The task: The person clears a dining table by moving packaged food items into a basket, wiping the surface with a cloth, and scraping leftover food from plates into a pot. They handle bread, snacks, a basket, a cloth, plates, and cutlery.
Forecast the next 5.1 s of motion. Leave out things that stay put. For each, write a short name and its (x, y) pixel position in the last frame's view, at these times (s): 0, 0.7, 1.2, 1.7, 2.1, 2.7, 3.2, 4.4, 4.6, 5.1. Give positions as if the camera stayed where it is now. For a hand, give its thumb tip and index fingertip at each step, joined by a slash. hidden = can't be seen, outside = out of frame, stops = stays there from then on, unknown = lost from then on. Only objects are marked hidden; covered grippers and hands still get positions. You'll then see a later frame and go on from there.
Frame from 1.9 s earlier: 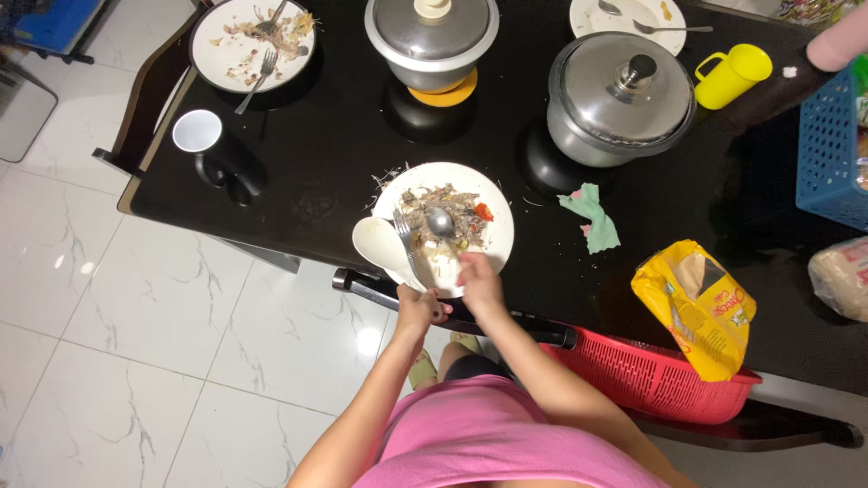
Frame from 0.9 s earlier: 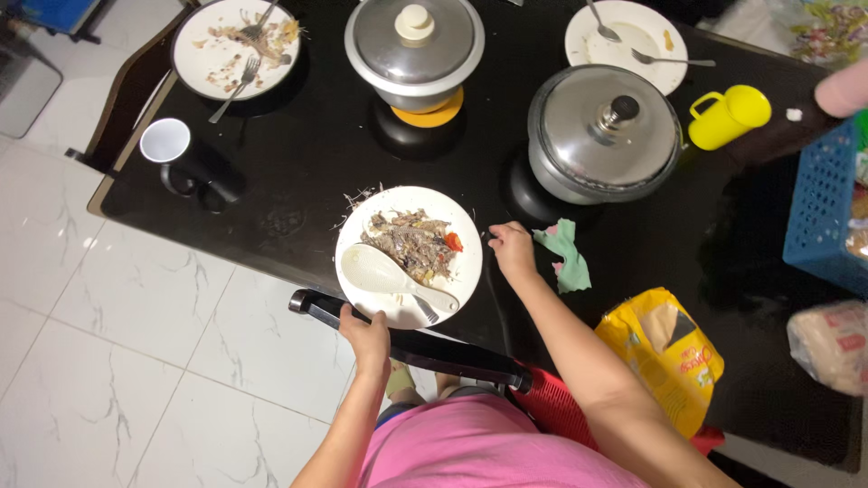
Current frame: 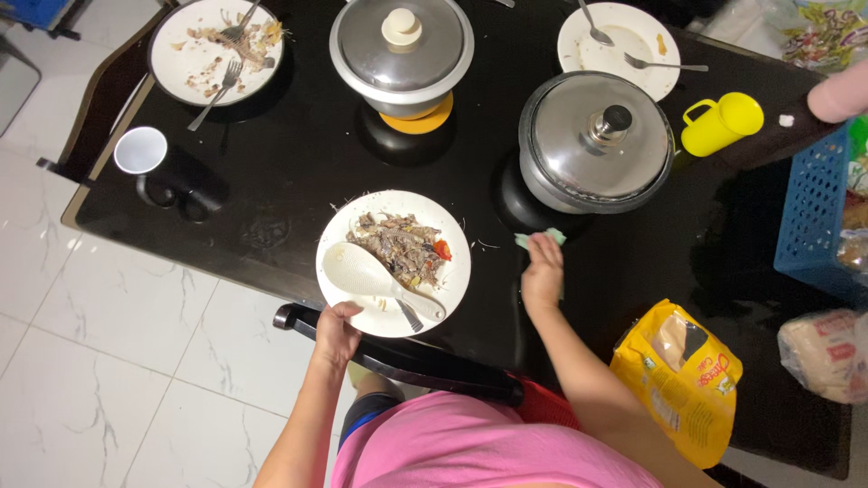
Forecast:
white plate with leftovers: (393, 263) (241, 237) (213, 248) (216, 264) (194, 264) (180, 278) (184, 280) (225, 233) (225, 229) (230, 223)
green cloth: (540, 240) (562, 307) (413, 206) (393, 184) (425, 217) (292, 259) (272, 208) (327, 238) (315, 180) (415, 178)
small pile of fish bone scraps: (344, 201) (344, 201) (344, 201) (344, 201) (344, 201) (344, 201) (344, 201) (344, 201) (338, 171) (310, 159)
left hand: (356, 308)/(359, 289) (193, 294)/(200, 265) (170, 306)/(179, 278) (173, 320)/(178, 309) (150, 326)/(161, 305) (132, 342)/(145, 319) (141, 345)/(142, 336) (179, 283)/(189, 265) (177, 279)/(186, 260) (189, 273)/(191, 254)
right hand: (537, 260)/(529, 239) (538, 316)/(556, 292) (415, 220)/(419, 201) (385, 200)/(383, 175) (411, 229)/(414, 202) (310, 264)/(275, 254) (282, 214)/(261, 207) (337, 236)/(309, 230) (332, 185)/(308, 174) (360, 198)/(380, 165)

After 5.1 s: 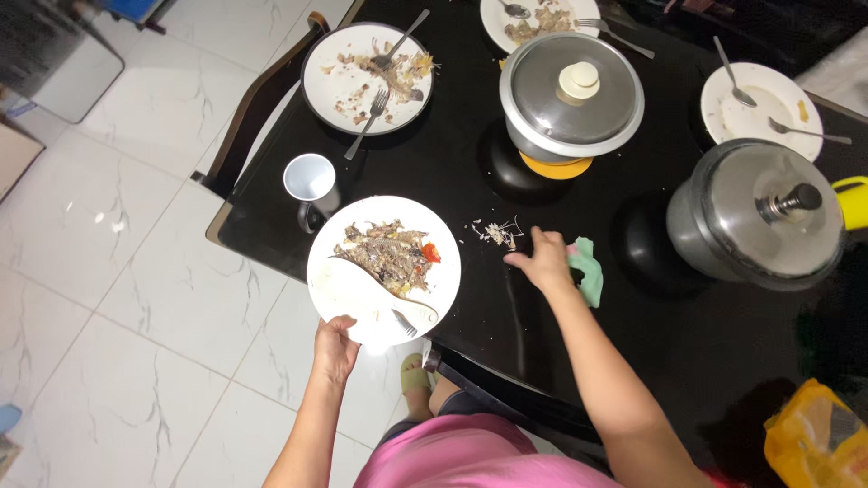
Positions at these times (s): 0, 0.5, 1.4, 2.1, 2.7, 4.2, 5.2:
white plate with leftovers: (384, 270) (389, 264) (398, 255) (390, 257) stops
small pile of fish bone scraps: (496, 233) (496, 233) (496, 233) (511, 231) (489, 224) (410, 247) hidden
left hand: (351, 321)/(344, 297) (363, 323)/(348, 303) (375, 329)/(364, 303) (376, 337)/(363, 306) (371, 346)/(364, 311) stops
right hand: (514, 260)/(538, 229) (508, 198)/(501, 186) (519, 206)/(514, 206) (507, 221)/(503, 214) (500, 206)/(494, 200) (424, 258)/(406, 249) (474, 237)/(470, 225)

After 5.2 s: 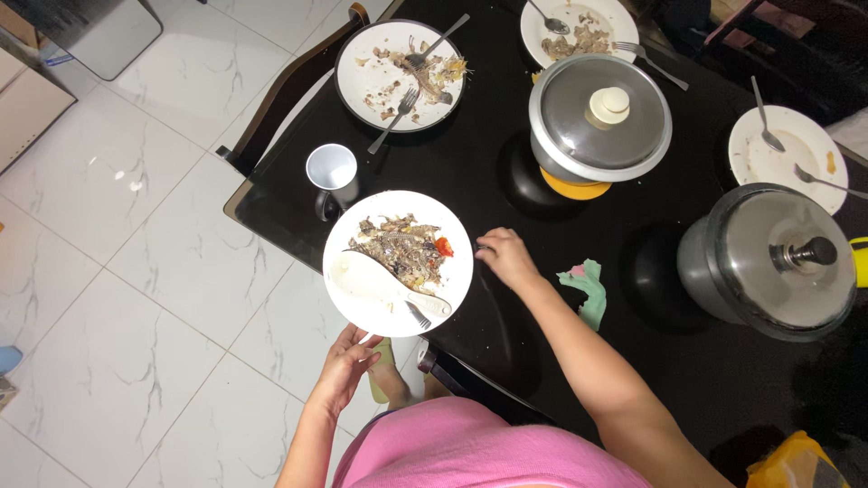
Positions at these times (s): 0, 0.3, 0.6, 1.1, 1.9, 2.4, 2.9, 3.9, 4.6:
white plate with leftovers: (397, 263) (397, 263) (397, 263) (397, 263) (397, 263) (397, 263) (397, 263) (419, 244) (446, 211)
left hand: (368, 352)/(364, 317) (367, 352)/(363, 317) (368, 350)/(367, 317) (368, 348)/(366, 315) (369, 346)/(367, 314) (368, 345)/(370, 312) (367, 343)/(368, 312) (382, 304)/(372, 288) (337, 236)/(319, 229)
right hand: (484, 252)/(481, 239) (491, 253)/(483, 248) (502, 226)/(495, 226) (437, 267)/(420, 261) (477, 231)/(473, 226) (437, 254)/(435, 249) (495, 238)/(491, 235) (484, 231)/(485, 232) (496, 200)/(502, 190)

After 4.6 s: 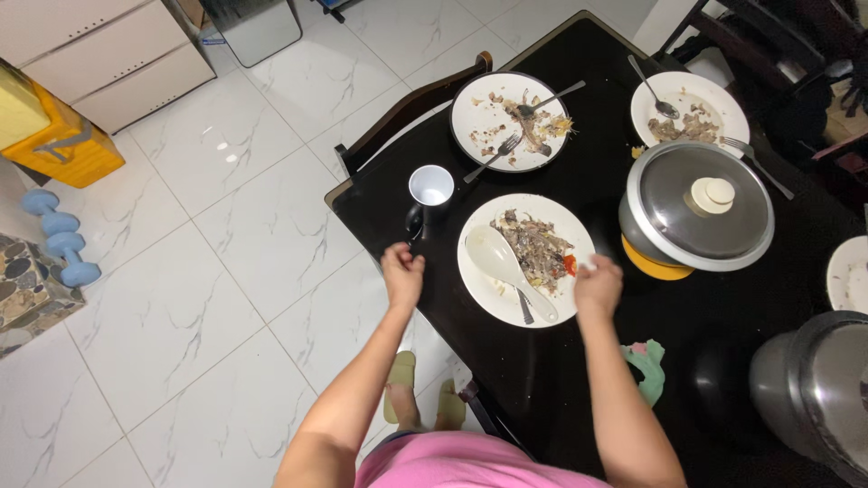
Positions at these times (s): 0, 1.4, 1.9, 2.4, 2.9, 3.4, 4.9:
white plate with leftovers: (526, 260) (532, 273) (532, 273) (532, 273) (532, 273) (532, 273) (487, 286)
black mug with white interior: (430, 192) (501, 357) (582, 397) (556, 371) (529, 345) stops
left hand: (421, 257)/(406, 246) (466, 377)/(471, 373) (541, 397)/(544, 394) (443, 333)/(451, 317) (267, 187)/(280, 177) (347, 109)/(365, 106) (465, 90)/(481, 86)
right hand: (584, 264)/(592, 257) (553, 240)/(550, 248) (574, 274)/(555, 259) (542, 256)/(533, 247) (453, 199)/(455, 189) (435, 199)/(433, 192) (576, 276)/(569, 298)

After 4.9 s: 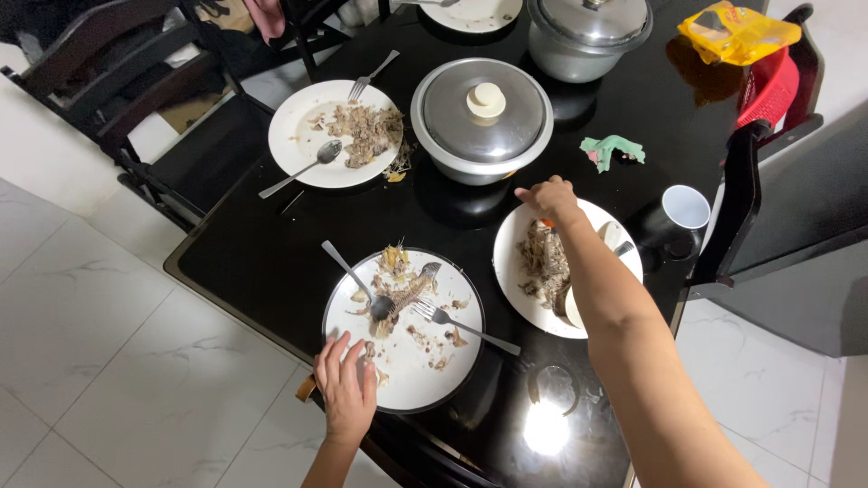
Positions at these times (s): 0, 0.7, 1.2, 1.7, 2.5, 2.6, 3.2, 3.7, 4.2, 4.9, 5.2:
white plate with leftovers: (567, 267) (559, 251) (547, 259) (547, 259) (547, 259) (547, 259) (547, 259) (547, 259) (547, 259) (601, 242) (613, 281)
metal fork: (464, 327) (464, 327) (464, 327) (464, 327) (445, 324) (449, 323) (400, 353) (447, 322) (648, 301) (691, 216) (703, 288)
metal spoon: (359, 282) (359, 282) (359, 282) (359, 282) (362, 298) (359, 302) (365, 337) (477, 342) (652, 333) (658, 255) (654, 341)
left hand: (371, 365)/(361, 343) (375, 358)/(363, 337) (373, 358)/(361, 336) (371, 350)/(358, 329) (333, 282)/(333, 272) (327, 286)/(323, 285) (326, 340)/(324, 350) (442, 372)/(442, 382) (493, 294)/(501, 280) (522, 225)/(533, 216) (566, 232)/(577, 230)
right hand: (517, 191)/(528, 196) (483, 255)/(480, 250) (504, 281)/(504, 279) (540, 261)/(532, 241) (485, 340)/(489, 336) (487, 347)/(493, 344) (423, 392)/(430, 384) (448, 354)/(442, 357) (634, 341)/(620, 342) (654, 267)/(640, 273) (643, 352)/(629, 351)

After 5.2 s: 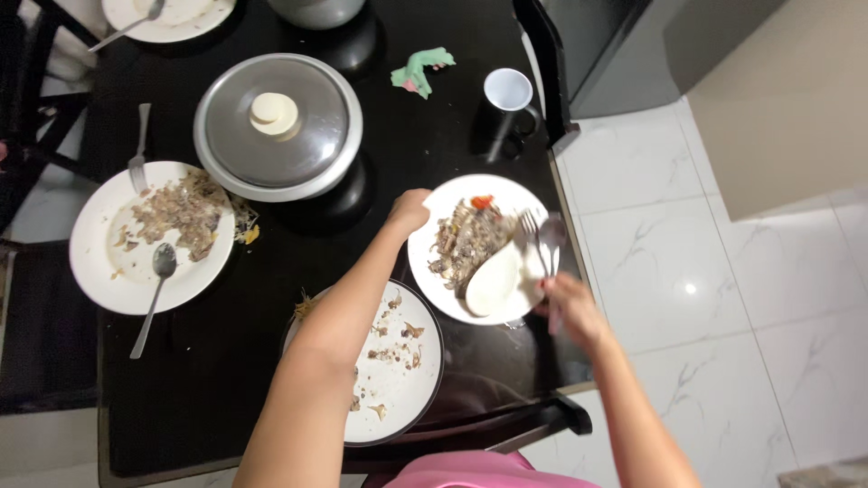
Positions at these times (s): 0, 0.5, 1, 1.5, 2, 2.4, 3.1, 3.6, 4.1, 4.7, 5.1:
white plate with leftovers: (481, 249) (503, 265) (513, 376) stops
black-rimmed white plate: (369, 362) (369, 362) (369, 362) (359, 362) (346, 360) (422, 297) (423, 312) (425, 326) (418, 355) (427, 362) (425, 369)
metal fork: (538, 252) (526, 303) (456, 398) (429, 446) outside stops
metal spoon: (553, 260) (536, 321) (493, 333) (495, 326) (501, 329) (471, 351) (530, 339) (464, 376) (505, 375) (475, 372) (514, 351)
fish bone leftovers: (274, 453) (274, 453) (274, 453) (274, 453) (274, 453) (274, 453) (274, 453) (421, 308) (424, 333) (446, 326) (463, 325)
left hand: (425, 208)/(435, 198) (492, 200)/(508, 177) (279, 416)/(243, 401) (311, 422)/(311, 386) (305, 430)/(314, 392) (383, 365)/(386, 327) (387, 373)/(386, 325) (386, 384)/(386, 336) (375, 408)/(378, 360) (383, 414)/(387, 363) (383, 418)/(386, 366)
right hand: (548, 280)/(539, 284) (527, 340)/(515, 342) (514, 345)/(515, 335) (523, 342)/(526, 331) (520, 329)/(532, 325) (504, 378)/(507, 365) (547, 366)/(543, 352) (495, 398)/(490, 382) (524, 375)/(519, 362) (497, 393)/(494, 379) (534, 377)/(530, 366)

